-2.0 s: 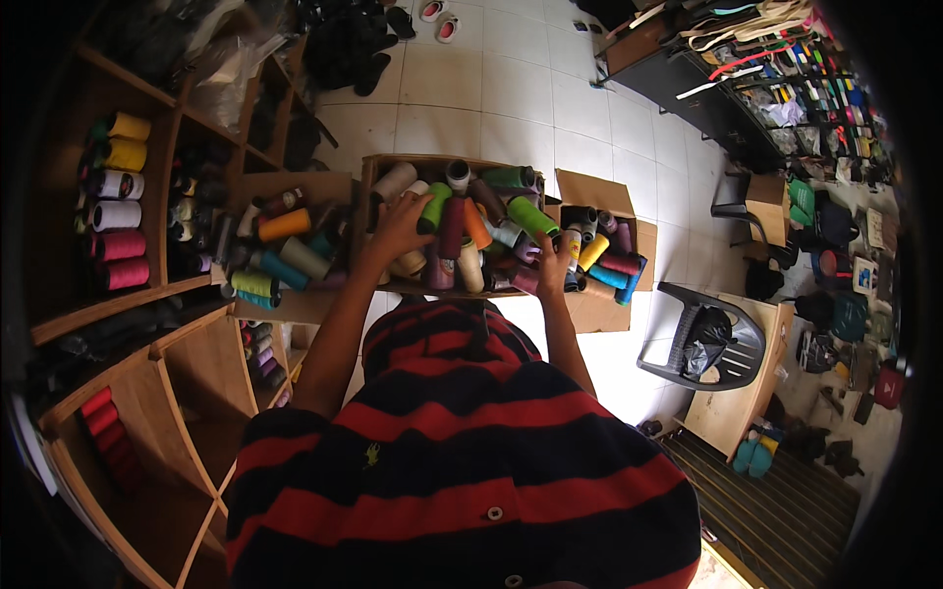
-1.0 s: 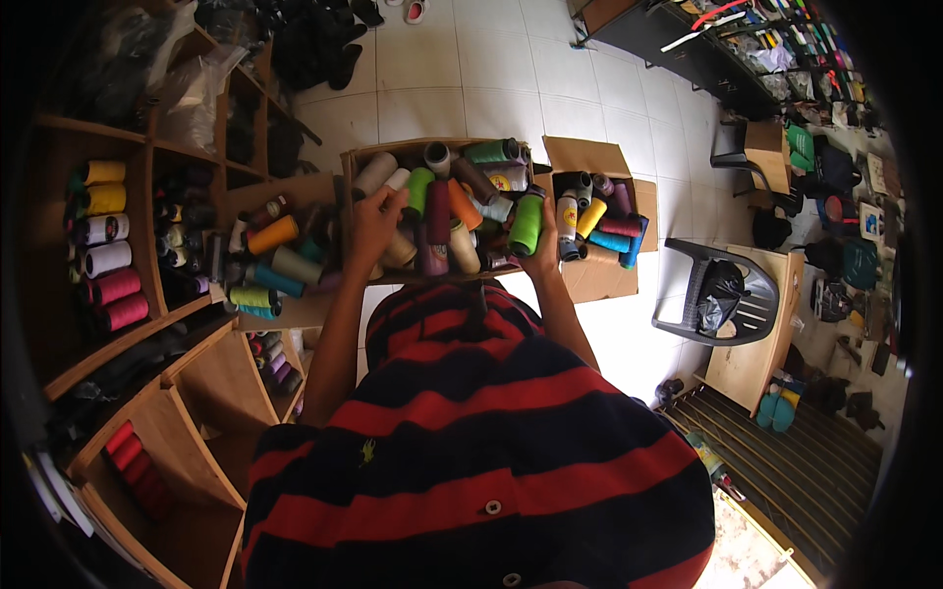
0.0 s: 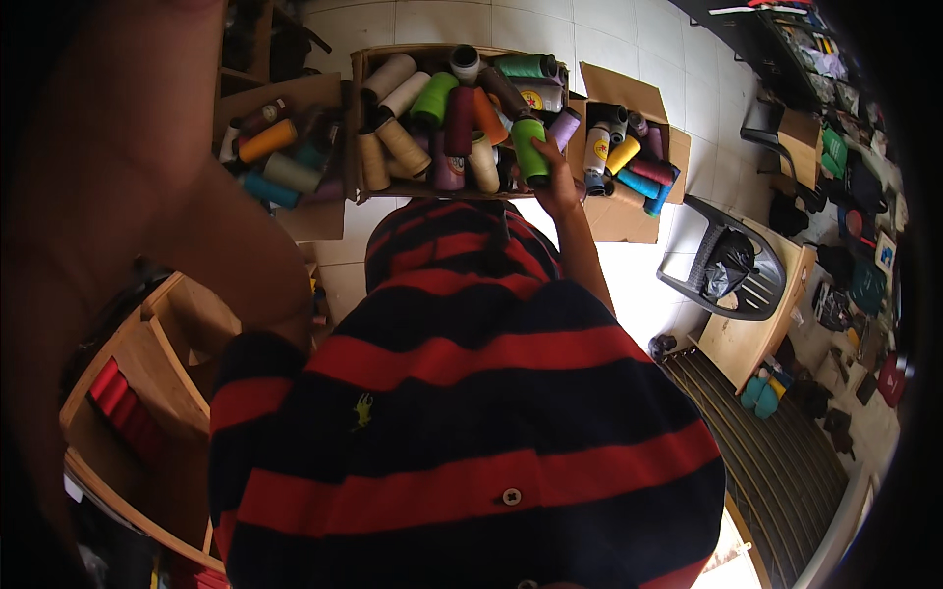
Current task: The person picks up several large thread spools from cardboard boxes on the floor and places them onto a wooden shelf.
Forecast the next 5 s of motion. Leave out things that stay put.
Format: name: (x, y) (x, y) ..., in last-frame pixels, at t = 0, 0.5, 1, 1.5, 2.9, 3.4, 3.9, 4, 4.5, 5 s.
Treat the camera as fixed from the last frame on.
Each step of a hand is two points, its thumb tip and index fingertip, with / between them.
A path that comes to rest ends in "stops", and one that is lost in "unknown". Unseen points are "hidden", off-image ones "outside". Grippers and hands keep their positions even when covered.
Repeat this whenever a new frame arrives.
bright green thread spool: (530, 150) (543, 142) (542, 103) stops
beige thread spool with dark core: (373, 161) (373, 161) (373, 161) (367, 164) (402, 189) (405, 199) (410, 198) (411, 199) (414, 197) (497, 192)
beige thread spool with dark core: (402, 146) (402, 146) (402, 146) (402, 146) (417, 171) (420, 174) (423, 172) (423, 173) (431, 177) (452, 168)
right hand: (538, 140)/(528, 127) (548, 130)/(545, 115) (534, 121)/(560, 93) (503, 133)/(511, 106) (522, 180)/(526, 160) (509, 155)/(518, 140) (491, 165)/(496, 153) (489, 166)/(494, 155) (486, 166)/(484, 161) (514, 182)/(513, 181)

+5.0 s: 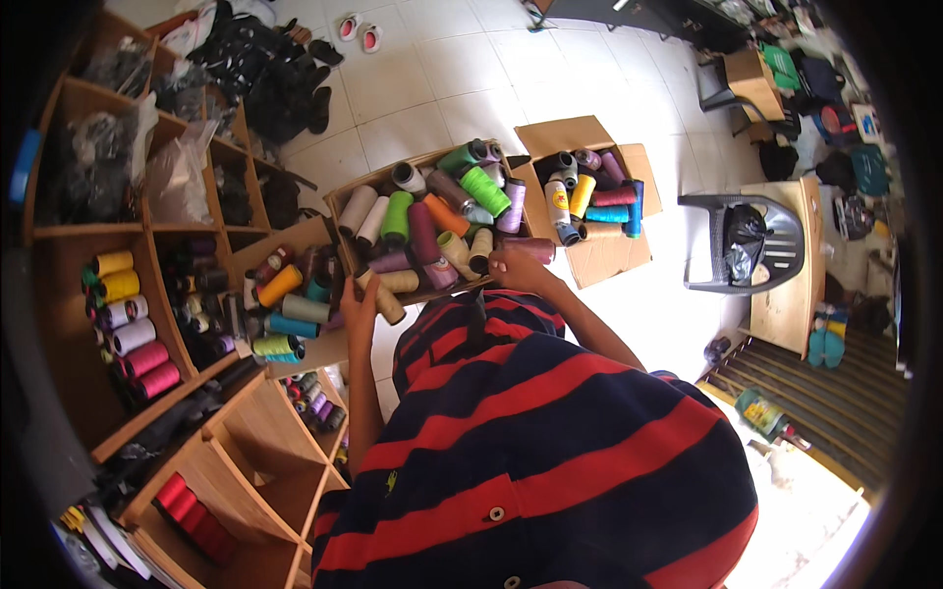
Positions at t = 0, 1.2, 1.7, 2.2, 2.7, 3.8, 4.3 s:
beige thread spool with dark core: (383, 297) (405, 336) (369, 341) (354, 342) (372, 322) (415, 349) (374, 493)
beige thread spool with dark core: (398, 280) (433, 308) (414, 323) (400, 331) (417, 305) (447, 311) (396, 440)
beige thread spool with lime core: (458, 255) (440, 253) (481, 249) (521, 214) (545, 144) (483, 115) (374, 342)
left hand: (375, 277)/(367, 273) (374, 315)/(373, 300) (342, 317)/(356, 296) (328, 316)/(343, 289) (338, 301)/(347, 273) (371, 344)/(373, 313) (329, 498)/(311, 453)
right hand: (492, 263)/(493, 262) (456, 276)/(464, 256) (487, 246)/(495, 229) (536, 188)/(523, 170) (564, 137)/(542, 87) outside/(425, 91) (296, 348)/(343, 383)

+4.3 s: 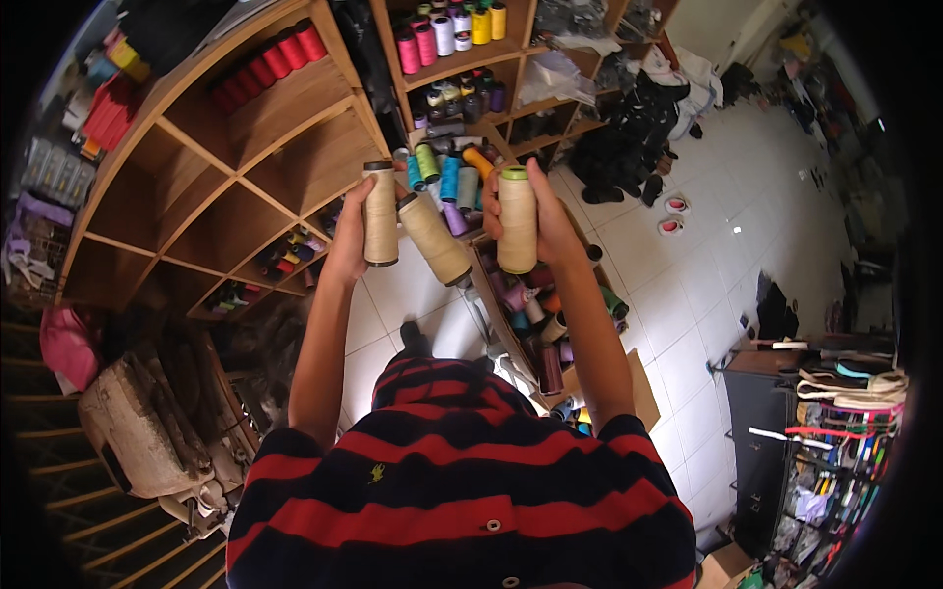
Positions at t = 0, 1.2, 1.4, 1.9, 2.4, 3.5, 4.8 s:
beige thread spool with dark core: (380, 215) (203, 241) (210, 246) (214, 213) (210, 225) (237, 105) hidden
beige thread spool with dark core: (433, 239) (229, 228) (236, 226) (237, 207) (249, 227) (322, 188) (335, 210)
beige thread spool with lime core: (516, 219) (241, 112) (236, 104) (275, 199) (280, 221) (348, 187) (357, 211)
left hand: (369, 175)/(401, 168) (178, 225)/(199, 210) (183, 231)/(201, 217) (195, 197)/(213, 185) (206, 200)/(223, 196) (233, 95)/(221, 98) (224, 95)/(218, 92)
right hand: (533, 154)/(498, 189) (231, 115)/(232, 96) (225, 91)/(230, 74) (252, 189)/(252, 195) (260, 227)/(260, 213) (326, 186)/(331, 173) (341, 208)/(344, 196)

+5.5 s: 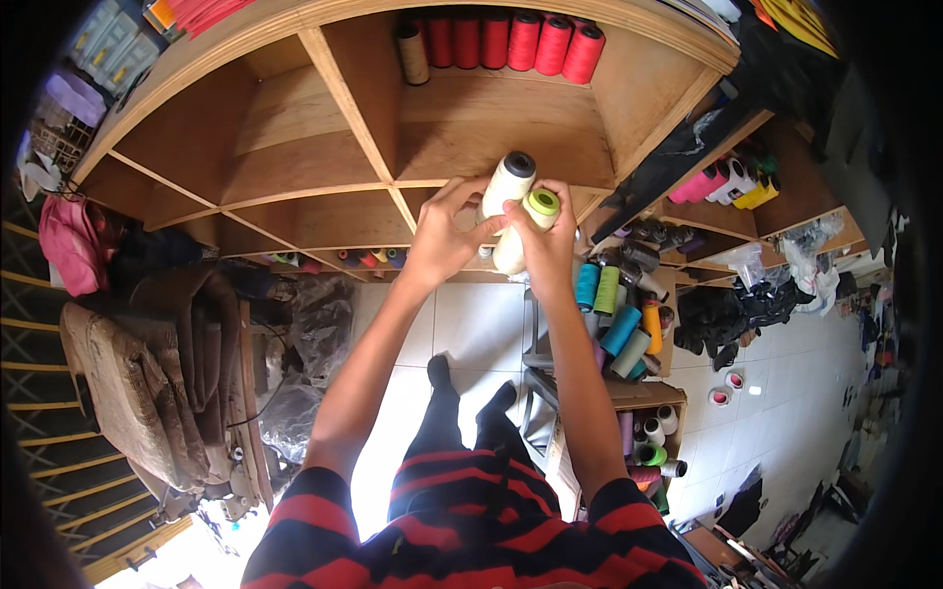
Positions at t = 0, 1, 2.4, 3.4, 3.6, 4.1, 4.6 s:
beige thread spool with dark core: (507, 187) (446, 48) stops
beige thread spool with lime core: (525, 231) (530, 289) (525, 242) (480, 51) stops
left hand: (506, 220)/(493, 182) (457, 71)/(434, 56) (451, 93)/(447, 77) (456, 119)/(454, 105) (457, 119)/(455, 106) (463, 120)/(463, 109) (448, 105)/(443, 90)
right hand: (509, 204)/(532, 193) (521, 264)/(539, 256) (543, 239)/(545, 217) (485, 69)/(493, 44) (484, 71)/(494, 45) (474, 77)/(495, 54) (463, 109)/(487, 95)

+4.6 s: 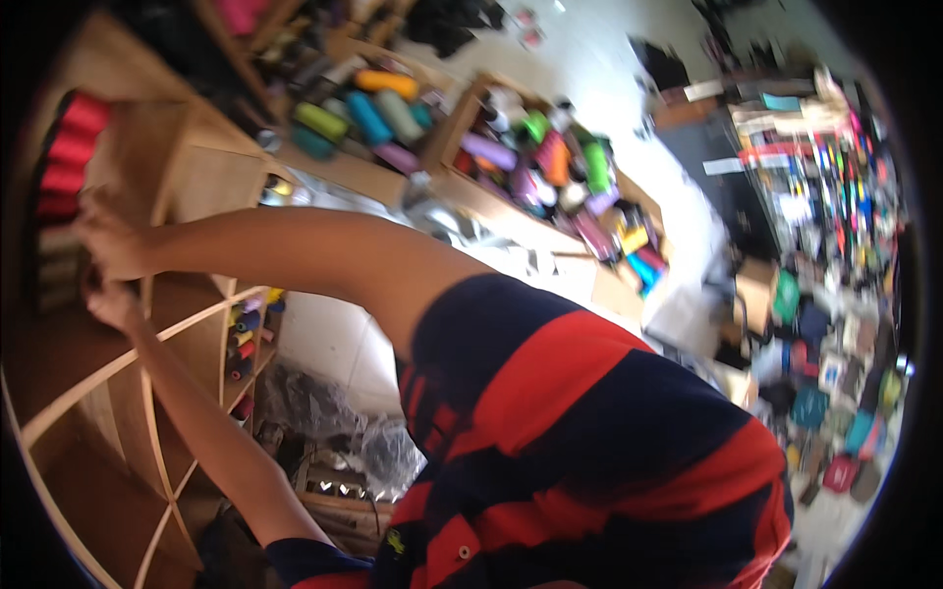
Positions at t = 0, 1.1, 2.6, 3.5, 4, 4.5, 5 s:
cream thread spool with black core: hidden (587, 191) (570, 183) (521, 143) (517, 173) (506, 174) (426, 137)
left hand: (100, 270)/(91, 269) (503, 204)/(502, 186) (448, 159)/(451, 156) (503, 162)/(490, 151) (502, 177)/(488, 162) (500, 165)/(493, 165) (429, 126)/(429, 134)
right hand: (95, 268)/(86, 243) (602, 239)/(609, 226) (573, 192)/(578, 182) (544, 143)/(533, 131) (536, 186)/(515, 190) (592, 194)/(583, 191) (563, 175)/(561, 168)

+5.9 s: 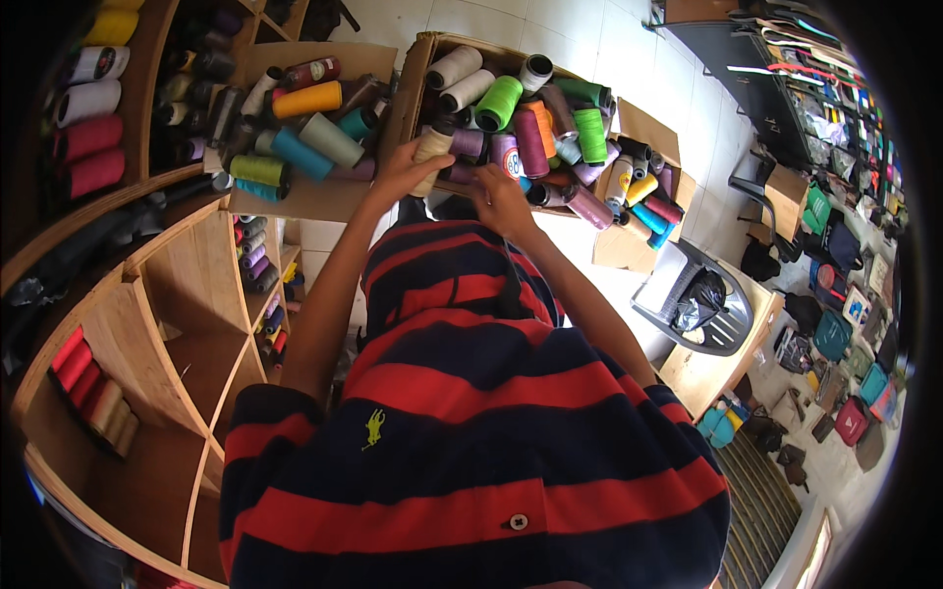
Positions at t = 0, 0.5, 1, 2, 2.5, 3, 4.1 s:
cream thread spool with black core: (429, 159) (493, 178) (515, 200) (515, 174) (512, 184) (534, 175) (455, 243)
slim beige spool with lime core: hidden hidden hidden hidden (447, 162) (429, 179) (405, 298)
left hand: (449, 155)/(444, 149) (464, 151)/(474, 152) (471, 153)/(474, 147) (457, 149)/(453, 137) (445, 165)/(443, 158) (411, 163)/(399, 165) (354, 282)/(382, 248)
right hand: (472, 188)/(470, 172) (482, 184)/(487, 158) (504, 208)/(517, 184) (512, 190)/(512, 155) (516, 203)/(515, 177) (523, 182)/(529, 152) (453, 194)/(419, 240)

